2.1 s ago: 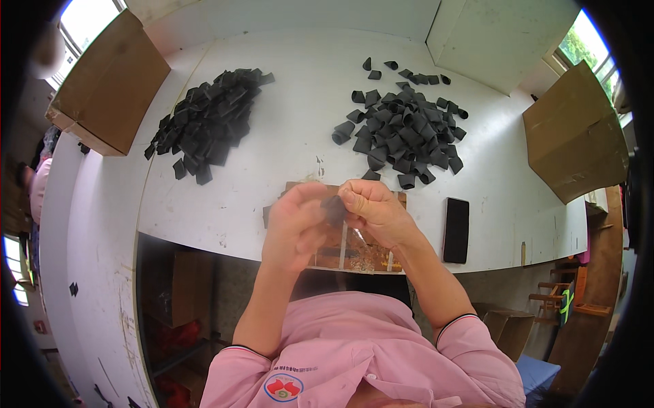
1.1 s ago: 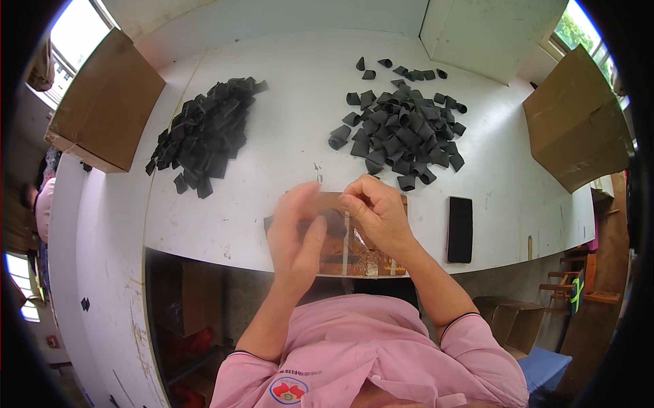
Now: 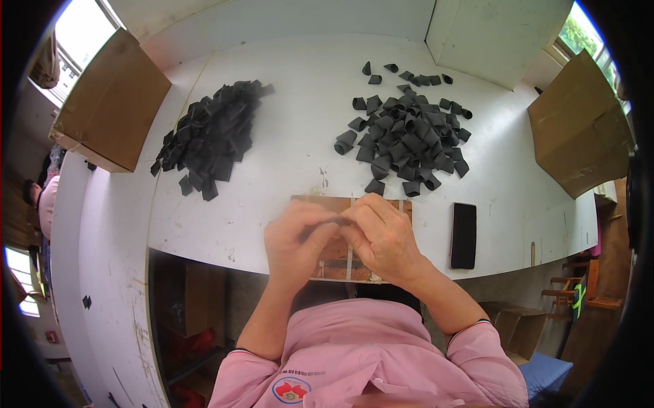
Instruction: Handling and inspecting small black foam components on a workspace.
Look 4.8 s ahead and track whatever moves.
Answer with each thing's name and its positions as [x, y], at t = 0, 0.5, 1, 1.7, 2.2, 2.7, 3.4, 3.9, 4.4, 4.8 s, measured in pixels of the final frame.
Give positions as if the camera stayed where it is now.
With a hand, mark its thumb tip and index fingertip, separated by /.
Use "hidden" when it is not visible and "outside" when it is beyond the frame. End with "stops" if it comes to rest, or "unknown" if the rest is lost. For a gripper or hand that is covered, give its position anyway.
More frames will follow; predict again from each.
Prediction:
small black foam sleeve: [335, 221] [368, 218] [349, 240] [352, 250] [347, 258] hidden hidden hidden hidden hidden
small black foam sleeve: hidden hidden hidden hidden hidden [309, 231] [341, 247] [339, 246] [339, 253] [334, 242]
left hand: [329, 223]/[328, 216] [330, 244]/[322, 219] [341, 258]/[337, 257] [341, 266]/[341, 265] [350, 259]/[350, 253] [306, 236]/[300, 226] [330, 251]/[327, 251] [333, 257]/[332, 255] [328, 254]/[329, 251] [328, 252]/[323, 243]
right hand: [343, 232]/[355, 228] [375, 226]/[375, 241] [358, 253]/[358, 266] [369, 251]/[367, 250] [363, 256]/[363, 247] [403, 193]/[399, 189] [352, 257]/[360, 259] [347, 267]/[354, 263] [346, 261]/[348, 256] [345, 251]/[346, 246]

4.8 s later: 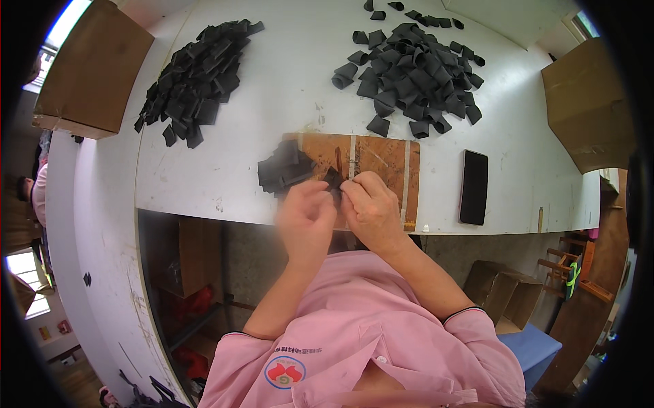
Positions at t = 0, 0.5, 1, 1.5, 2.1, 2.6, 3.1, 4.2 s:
small black foam sleeve: [333, 185] [340, 201] [333, 165] [347, 167] [326, 162] [313, 160] [332, 159] [318, 165]
left hand: [326, 196]/[321, 185] [321, 196]/[323, 186] [306, 164]/[319, 143] [333, 161]/[332, 141] [295, 164]/[297, 155] [291, 162]/[295, 157] [323, 164]/[323, 156] [310, 166]/[311, 156]
right hand: [345, 195]/[347, 189] [355, 190]/[355, 200] [339, 146]/[345, 169] [338, 187]/[359, 155] [338, 175]/[346, 153] [334, 164]/[336, 149] [338, 168]/[348, 155] [334, 173]/[338, 157]

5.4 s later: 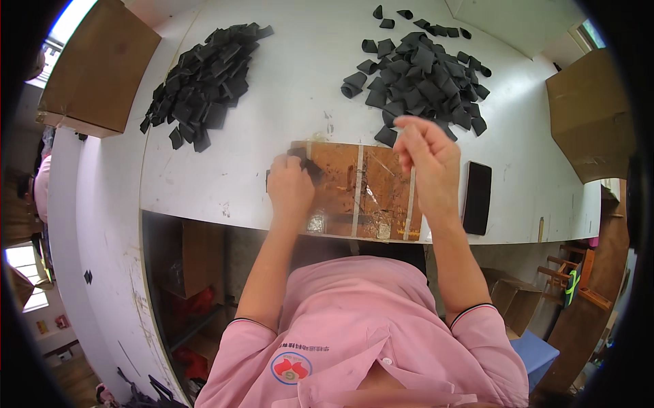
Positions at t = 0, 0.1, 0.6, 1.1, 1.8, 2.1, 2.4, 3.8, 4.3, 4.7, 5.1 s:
small black foam sleeve: [310, 170] [308, 170] [350, 212] [352, 222] [354, 224] [349, 226] [344, 207] [358, 176] [330, 177] [333, 170] [339, 173]
left hand: [301, 169]/[296, 157] [297, 170]/[297, 163] [323, 224]/[324, 207] [327, 228]/[332, 221] [339, 229]/[337, 229] [346, 229]/[342, 227] [331, 212]/[330, 209] [350, 174]/[350, 150] [286, 164]/[296, 165] [323, 168]/[323, 166] [334, 173]/[336, 164]
right hand: [417, 115]/[402, 121] [383, 176]/[374, 183] [365, 195]/[356, 203] [366, 204]/[358, 210] [357, 210]/[361, 204] [352, 230]/[357, 225] [356, 217]/[357, 211] [357, 193]/[379, 158] [354, 181]/[362, 172] [351, 177]/[358, 167] [356, 178]/[361, 172]

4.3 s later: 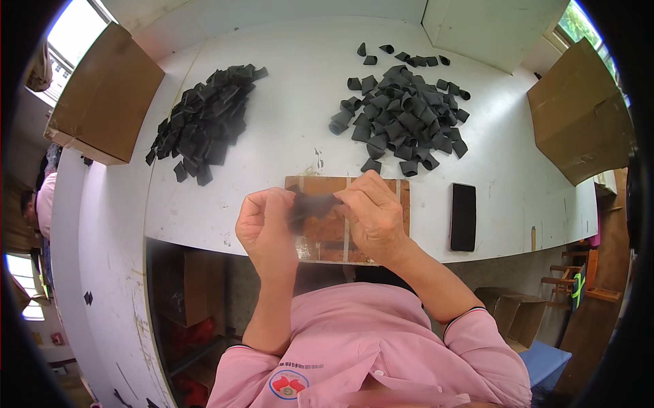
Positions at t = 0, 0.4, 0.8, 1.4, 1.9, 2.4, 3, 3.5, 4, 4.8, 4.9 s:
small black foam sleeve: [315, 206] [318, 200] [323, 204] [349, 208] [344, 226] [337, 246] [334, 156] [331, 97] stops
small black foam sleeve: hidden hidden hidden hidden hidden hidden [299, 200] [299, 199] [325, 210] [322, 215] [325, 201]
left hand: [275, 195]/[283, 196] [305, 197]/[306, 196] [317, 203]/[318, 194] [332, 234]/[320, 215] [334, 240]/[330, 238] [337, 256]/[334, 260] [303, 218]/[303, 216] [303, 212]/[300, 210] [321, 225]/[319, 221] [301, 211]/[316, 181] [303, 204]/[316, 180]
right hand: [335, 208]/[341, 199] [332, 205]/[337, 195] [337, 206]/[341, 200] [359, 211]/[353, 230] [354, 245]/[370, 233] [353, 250]/[353, 241] [359, 220]/[358, 219] [346, 236]/[345, 235] [341, 222]/[340, 218] [335, 189]/[340, 206] [331, 186]/[335, 203]

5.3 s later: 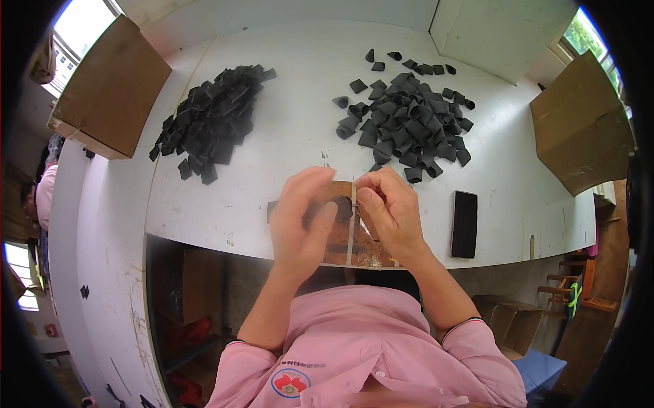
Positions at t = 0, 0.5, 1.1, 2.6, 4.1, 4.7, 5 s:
small black foam sleeve: [336, 209] [323, 202] [337, 205] [340, 202] hidden hidden hidden
small black foam sleeve: hidden hidden hidden hidden hidden [302, 198] [324, 209]
left hand: [331, 204]/[328, 181] [294, 192]/[304, 198] [310, 203]/[314, 207] [335, 200]/[331, 201] [317, 214]/[311, 206] [315, 210]/[313, 210] [313, 214]/[314, 212]
right hand: [350, 200]/[357, 196] [345, 207]/[344, 196] [342, 229]/[349, 187] [337, 205]/[344, 202] [394, 193]/[389, 190] [356, 236]/[354, 240] [355, 238]/[355, 238]

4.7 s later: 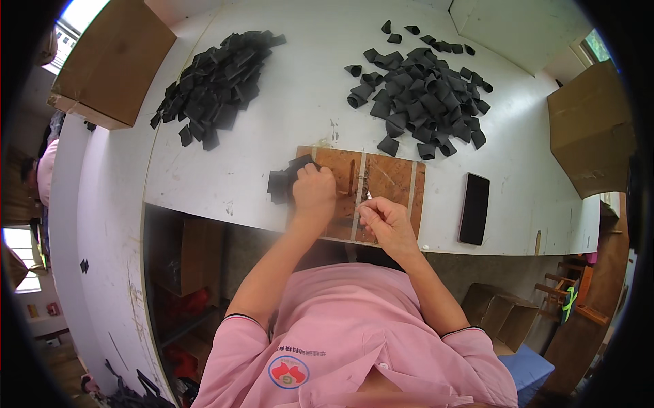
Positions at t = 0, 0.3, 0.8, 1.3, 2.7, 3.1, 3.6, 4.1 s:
small black foam sleeve: [310, 166] [332, 179] [348, 195] [355, 207] [347, 173] [329, 171] [343, 172] [335, 169]
left hand: [322, 180]/[320, 180] [320, 183]/[322, 182] [341, 201]/[339, 197] [340, 202]/[339, 194] [327, 166]/[330, 159] [308, 173]/[310, 172] [336, 174]/[335, 170] [328, 164]/[326, 164]
right hand: [364, 210]/[362, 214] [364, 211]/[363, 211] [358, 203]/[360, 198] [368, 196]/[367, 209] [352, 186]/[353, 167] [361, 177]/[358, 165] [364, 176]/[364, 167] [352, 177]/[366, 175]

